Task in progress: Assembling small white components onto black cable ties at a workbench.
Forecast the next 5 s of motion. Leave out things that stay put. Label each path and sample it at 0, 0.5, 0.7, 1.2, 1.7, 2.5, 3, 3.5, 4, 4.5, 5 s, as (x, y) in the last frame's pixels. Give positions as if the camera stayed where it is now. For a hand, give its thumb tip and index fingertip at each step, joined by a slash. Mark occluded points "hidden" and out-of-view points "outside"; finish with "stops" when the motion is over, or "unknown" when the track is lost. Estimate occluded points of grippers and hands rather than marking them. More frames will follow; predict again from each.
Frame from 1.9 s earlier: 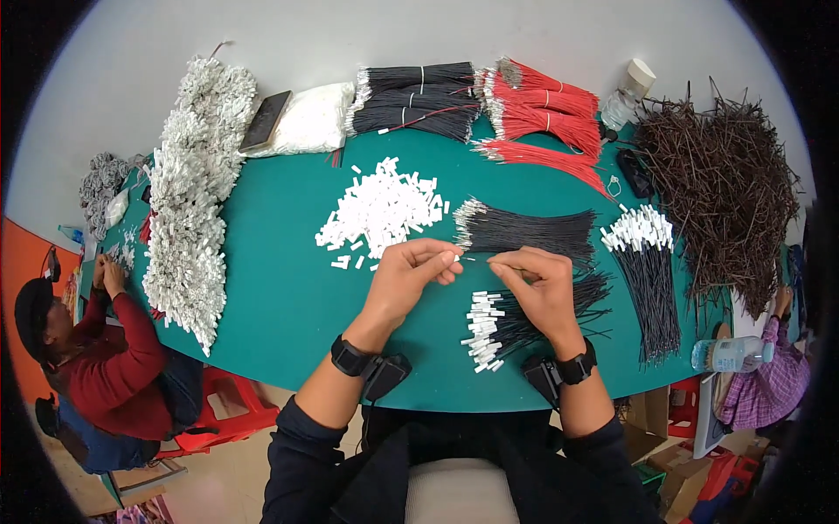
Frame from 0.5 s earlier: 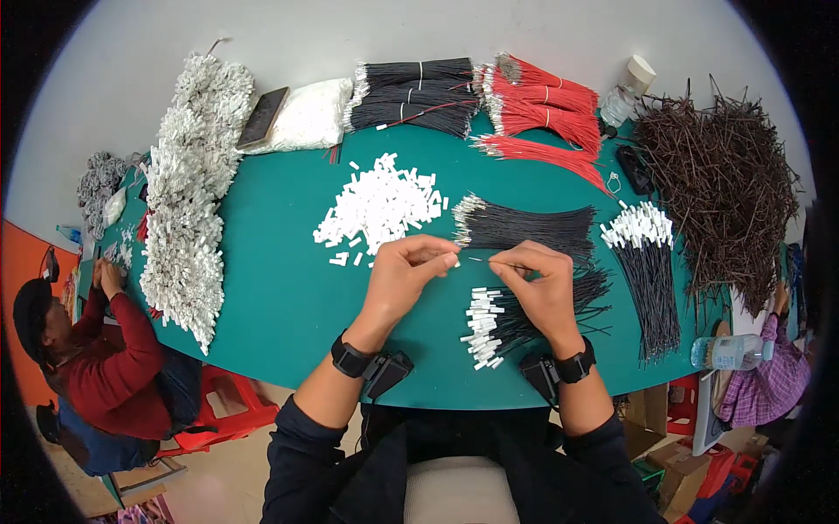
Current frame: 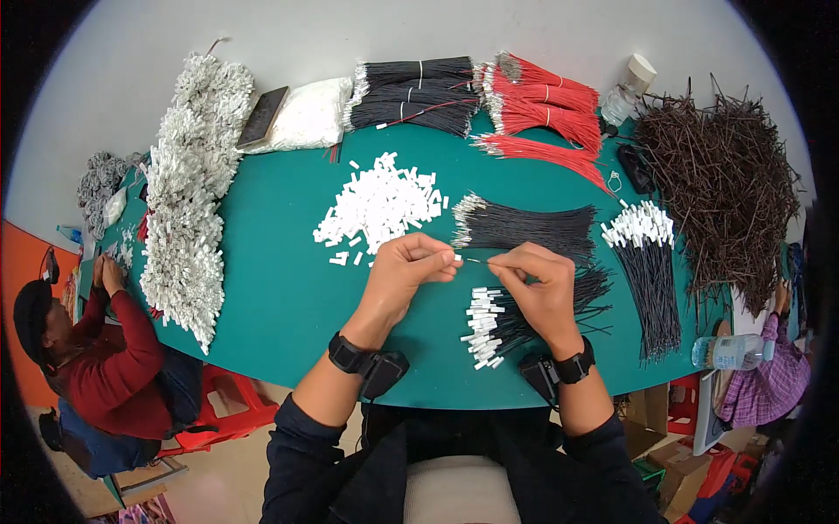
small white connector housing: (458, 258) (459, 257) (460, 256) (462, 260) (465, 263) (465, 269) (464, 270) (468, 272) (490, 291) hidden hidden
black wire with metal terminal: (518, 270) (517, 270) (517, 271) (517, 272) (515, 276) (514, 283) (513, 283) (514, 284) (538, 290) hidden hidden
left hand: (450, 252)/(451, 251) (452, 254)/(455, 252) (451, 255)/(455, 248) (456, 260)/(458, 252) (459, 264)/(462, 257) (458, 266)/(460, 262) (458, 269)/(461, 265) (460, 269)/(465, 265) (480, 289)/(478, 285) (446, 265)/(441, 248) (418, 246)/(421, 222)
right hand: (497, 269)/(495, 260) (494, 268)/(494, 260) (496, 267)/(495, 258) (494, 270)/(493, 261) (491, 272)/(489, 264) (489, 275)/(491, 270) (486, 278)/(488, 273) (486, 276)/(487, 273) (508, 286)/(522, 287) (517, 259)/(518, 243) (516, 256)/(516, 227)

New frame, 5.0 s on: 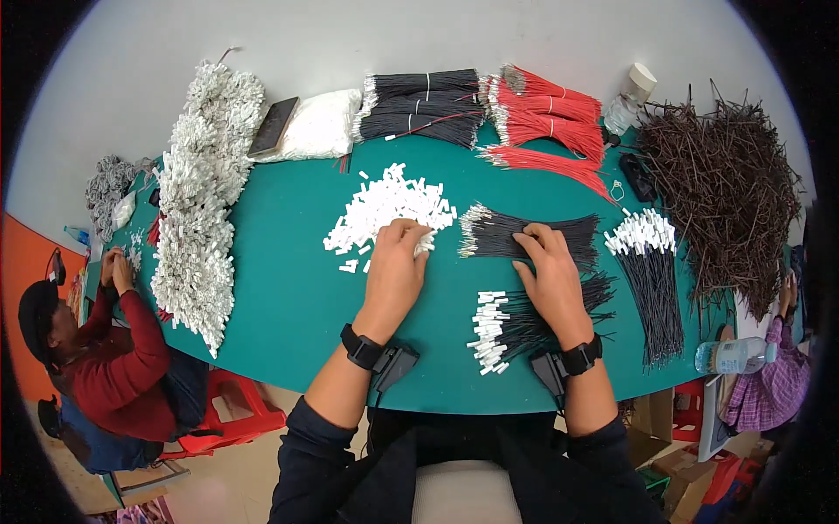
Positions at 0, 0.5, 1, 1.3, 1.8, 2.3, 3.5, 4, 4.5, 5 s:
small white connector housing: hidden (422, 253) (457, 254) (467, 264) (469, 263) (466, 264) (468, 269) (476, 275) (487, 296) hidden
black wire with metal terminal: hidden hidden (526, 257) (528, 268) (527, 273) (526, 274) (525, 275) (523, 283) (537, 294) hidden
left hand: (426, 255)/(429, 230) (432, 258)/(431, 247) (451, 259)/(447, 257) (458, 264)/(463, 258) (461, 264)/(467, 258) (462, 268)/(466, 258) (464, 275)/(465, 262) (471, 280)/(473, 269) (484, 302)/(484, 290) (439, 269)/(445, 256)
right hand: (521, 264)/(522, 236) (516, 266)/(518, 254) (516, 254)/(517, 254) (509, 264)/(508, 253) (503, 272)/(504, 263) (504, 272)/(503, 266) (501, 274)/(501, 267) (495, 279)/(495, 272) (503, 293)/(508, 288) (512, 262)/(514, 253)

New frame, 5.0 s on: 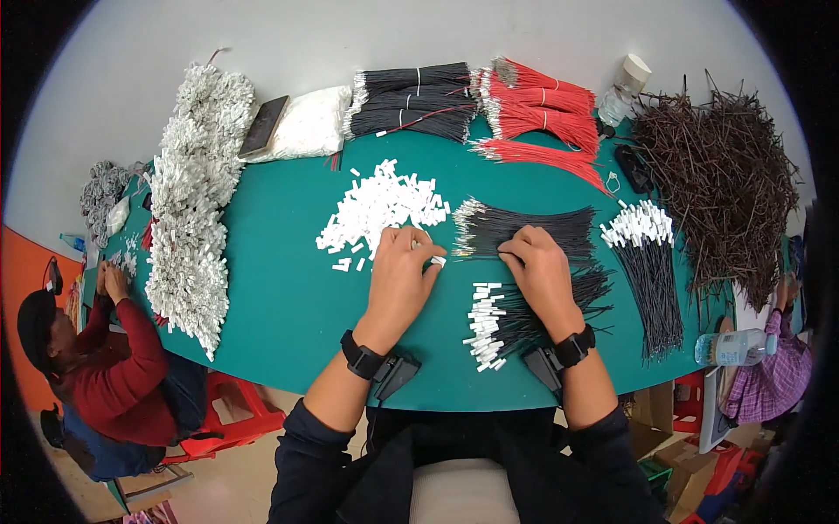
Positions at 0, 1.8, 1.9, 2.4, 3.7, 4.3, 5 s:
small white connector housing: (437, 261) (463, 266) (461, 264) (456, 260) (462, 262) (464, 266) (470, 273)
left hand: (433, 266)/(439, 252) (454, 260)/(461, 254) (451, 257)/(459, 253) (450, 253)/(459, 249) (457, 264)/(461, 256) (458, 264)/(463, 258) (465, 272)/(470, 268)
right hand: (507, 257)/(509, 248) (494, 271)/(495, 261) (493, 270)/(494, 261) (494, 270)/(496, 263) (496, 270)/(495, 261) (494, 271)/(493, 264) (489, 276)/(490, 269)

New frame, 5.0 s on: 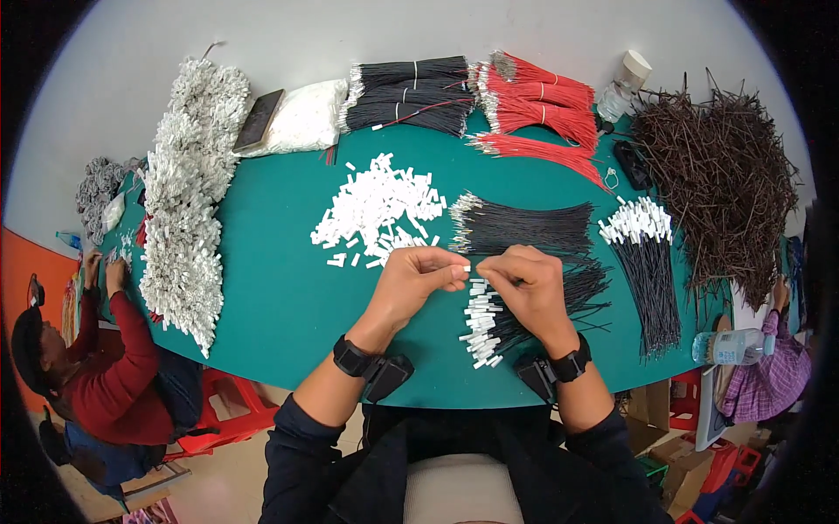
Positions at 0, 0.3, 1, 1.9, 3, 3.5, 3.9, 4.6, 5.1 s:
small white connector housing: hidden hidden (432, 246) (450, 252) (456, 255) (456, 256) (458, 258) stops
black wire with metal terminal: hidden hidden hidden (514, 248) (516, 265) (516, 266) stops
left hand: (462, 268)/(466, 264) (470, 279)/(466, 265) (432, 253)/(434, 241) (441, 244)/(441, 251) (452, 258)/(452, 249) (451, 258)/(453, 251) stops
right hand: (486, 272)/(487, 266) (498, 274)/(499, 265) (502, 255)/(500, 244) (495, 252)/(499, 245) (494, 263)/(491, 253) (496, 262)/(493, 255) stops

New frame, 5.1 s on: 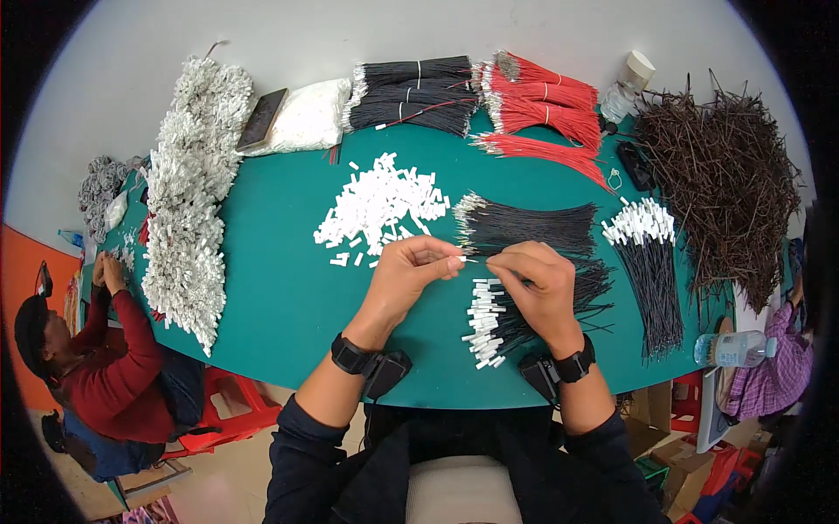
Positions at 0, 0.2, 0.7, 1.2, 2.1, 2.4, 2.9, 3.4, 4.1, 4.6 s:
small white connector housing: hidden hidden hidden hidden (420, 245) (430, 245) (447, 245) (456, 251) stops
right hand: (496, 268)/(494, 260) (495, 268)/(493, 261) (488, 272)/(488, 266) (496, 282)/(502, 273) (503, 258)/(503, 251) (503, 256)/(506, 250) (506, 256)/(508, 250) (507, 250)/(508, 244) (496, 259)/(496, 251) (496, 261)/(498, 254)

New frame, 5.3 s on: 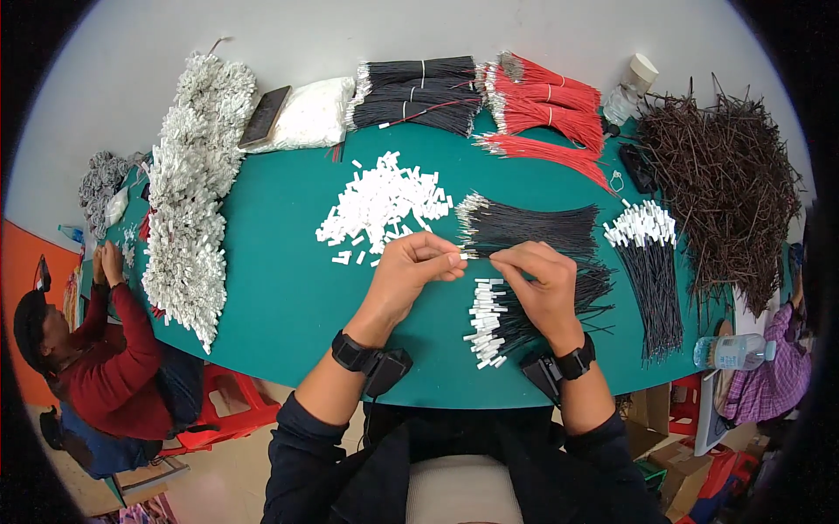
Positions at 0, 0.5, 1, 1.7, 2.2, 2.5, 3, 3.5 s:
small white connector housing: (463, 257) (467, 264) (473, 266) (488, 283) hidden hidden hidden hidden
black wire with metal terminal: (520, 267) (517, 276) (521, 276) (537, 284) hidden hidden hidden hidden
left hand: (455, 255)/(457, 252) (461, 261)/(466, 257) (464, 264)/(467, 260) (480, 287)/(476, 280) (429, 244)/(430, 228) (430, 243)/(431, 231) (426, 246)/(428, 230) (445, 255)/(438, 244)
right hand: (501, 263)/(499, 255) (492, 268)/(489, 262) (493, 272)/(497, 268) (508, 277)/(515, 273) (508, 257)/(509, 250) (508, 250)/(510, 244) (506, 247)/(507, 241) (500, 259)/(500, 251)

